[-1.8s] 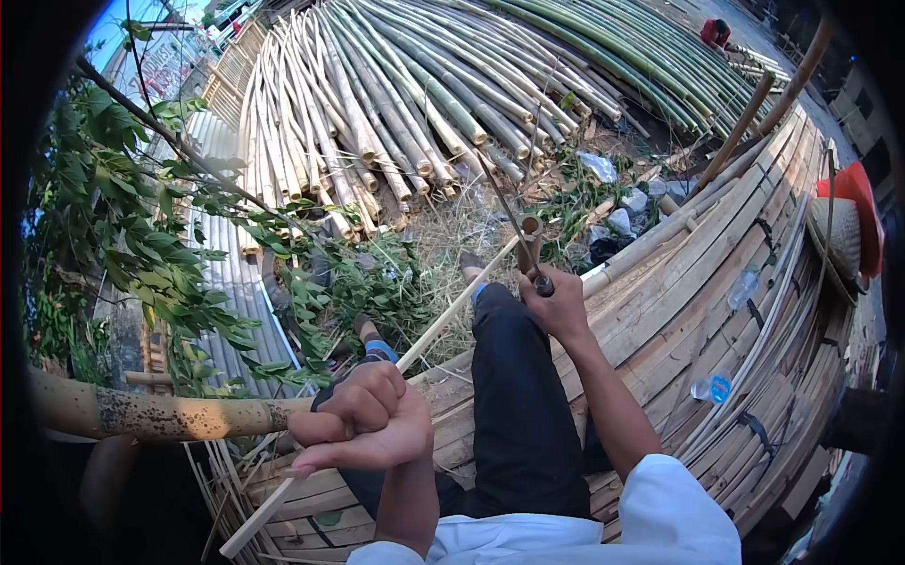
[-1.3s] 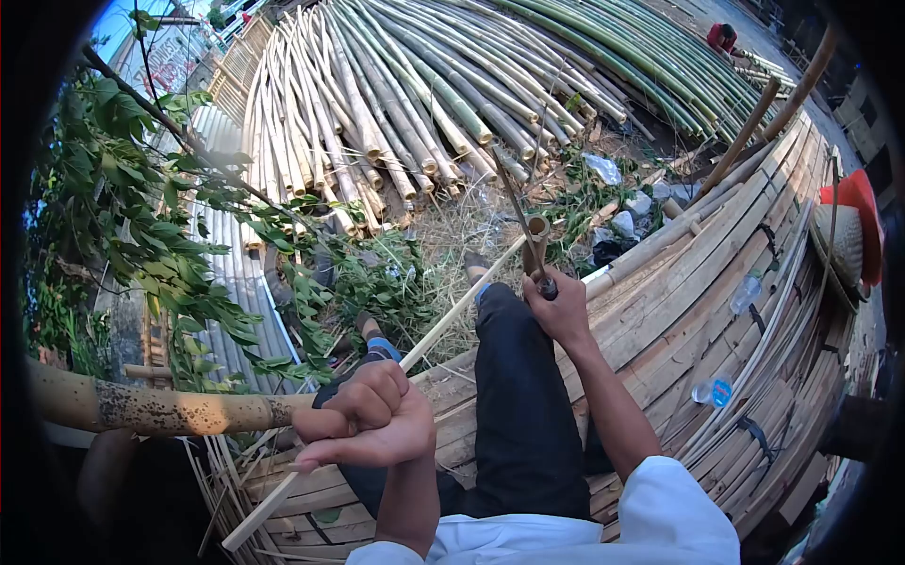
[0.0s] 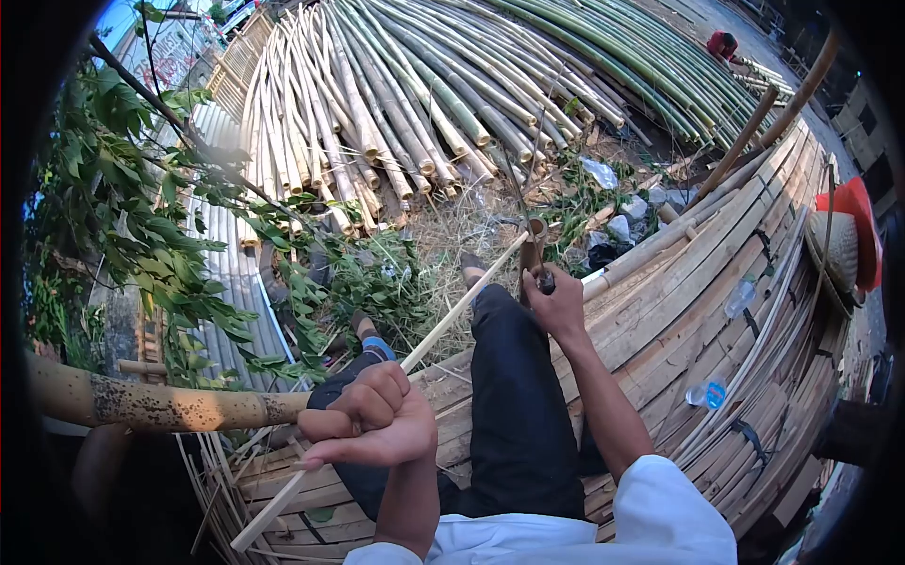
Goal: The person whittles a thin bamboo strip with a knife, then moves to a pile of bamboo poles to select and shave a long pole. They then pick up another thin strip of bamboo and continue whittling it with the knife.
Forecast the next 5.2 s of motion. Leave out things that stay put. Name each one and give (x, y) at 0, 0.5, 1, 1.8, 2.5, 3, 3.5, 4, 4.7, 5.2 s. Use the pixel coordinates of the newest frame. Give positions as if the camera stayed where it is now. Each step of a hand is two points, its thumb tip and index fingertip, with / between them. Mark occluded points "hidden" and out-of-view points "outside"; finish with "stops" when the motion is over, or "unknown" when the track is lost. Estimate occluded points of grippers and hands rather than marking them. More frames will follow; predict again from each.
long-bladed knife: (526, 222) (525, 222) (548, 257) (564, 262) (429, 307) (369, 381) (365, 432) (373, 350) (362, 405) (367, 427)
thin pale bamboo strip: (404, 367) (394, 374) (358, 411) (369, 422) (358, 448) (394, 452) (380, 453) (378, 461) (379, 479) (382, 488)
left hand: (297, 463)/(344, 415) (295, 454)/(342, 412) (305, 443)/(349, 411) (321, 433)/(358, 415) (347, 486)/(369, 476) (393, 447)/(405, 458) (376, 429)/(385, 450) (374, 434)/(389, 451) (372, 417)/(385, 426) (376, 425)/(386, 447)
right hand: (526, 273)/(533, 277) (525, 273)/(531, 277) (536, 282)/(548, 281) (552, 284)/(573, 281) (407, 339)/(422, 355) (375, 419)/(392, 426) (386, 429)/(410, 409) (395, 374)/(419, 370) (389, 412)/(407, 394) (392, 425)/(415, 403)

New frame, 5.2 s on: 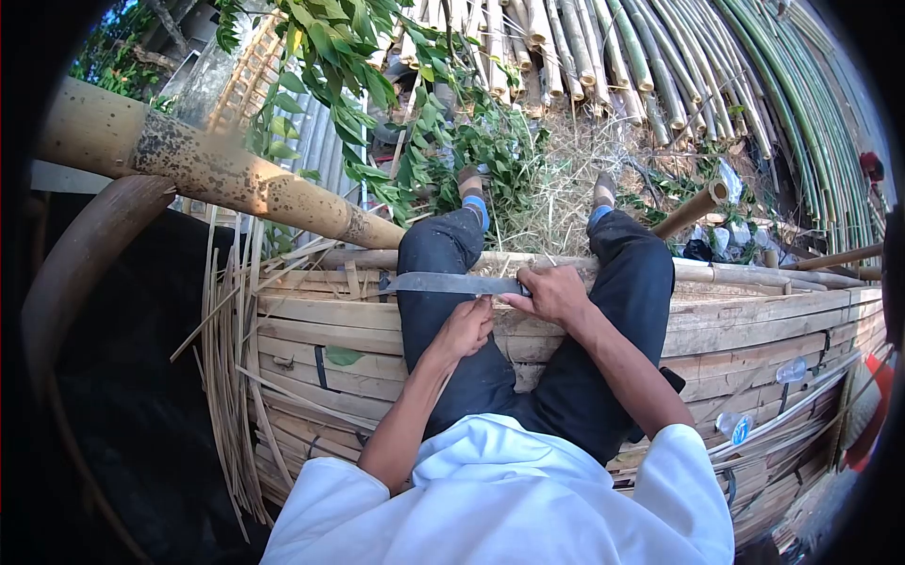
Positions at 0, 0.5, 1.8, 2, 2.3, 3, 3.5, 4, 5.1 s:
long-bladed knife: (470, 285) (477, 269) (481, 262) (500, 232) (493, 235) (478, 259) (507, 236) (473, 266) (471, 267)
left hand: (486, 287)/(484, 316) (486, 283)/(484, 311) (487, 284)/(488, 301) (483, 284)/(483, 304) (483, 277)/(487, 297) (485, 283)/(481, 309) (485, 278)/(487, 299) stops
right hand: (502, 294)/(532, 284) (505, 282)/(535, 275) (508, 274)/(535, 271) (529, 245)/(551, 253) (523, 256)/(541, 260) (507, 273)/(532, 270) (521, 251)/(534, 262) (505, 281)/(527, 276) (502, 285)/(525, 279)

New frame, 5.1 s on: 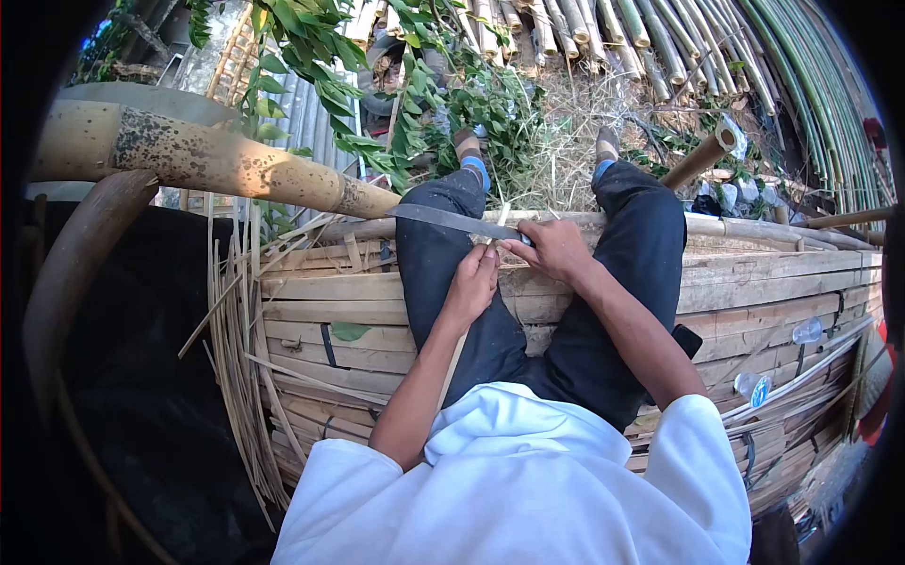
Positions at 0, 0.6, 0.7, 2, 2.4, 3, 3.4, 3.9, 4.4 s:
long-bladed knife: (471, 226) (532, 163) (511, 185) (484, 214) (474, 229) (530, 173) (477, 231) (469, 241) (545, 158)
thin pale bamboo strip: (465, 328) (460, 327) (466, 326) (467, 319) (473, 312) (474, 303) (468, 304) (474, 306) (459, 305)
left hand: (491, 244)/(497, 260) (483, 254)/(490, 274) (492, 251)/(501, 266) (492, 248)/(494, 248) (498, 255)/(495, 246) (486, 263)/(485, 254) (485, 256)/(485, 249) (491, 261)/(490, 250) (472, 269)/(474, 266)
right hand: (505, 242)/(529, 235) (538, 177)/(549, 202) (529, 197)/(542, 213) (521, 226)/(546, 228) (509, 243)/(535, 239) (535, 205)/(561, 213) (513, 242)/(535, 241) (506, 251)/(530, 242) (545, 185)/(567, 203)

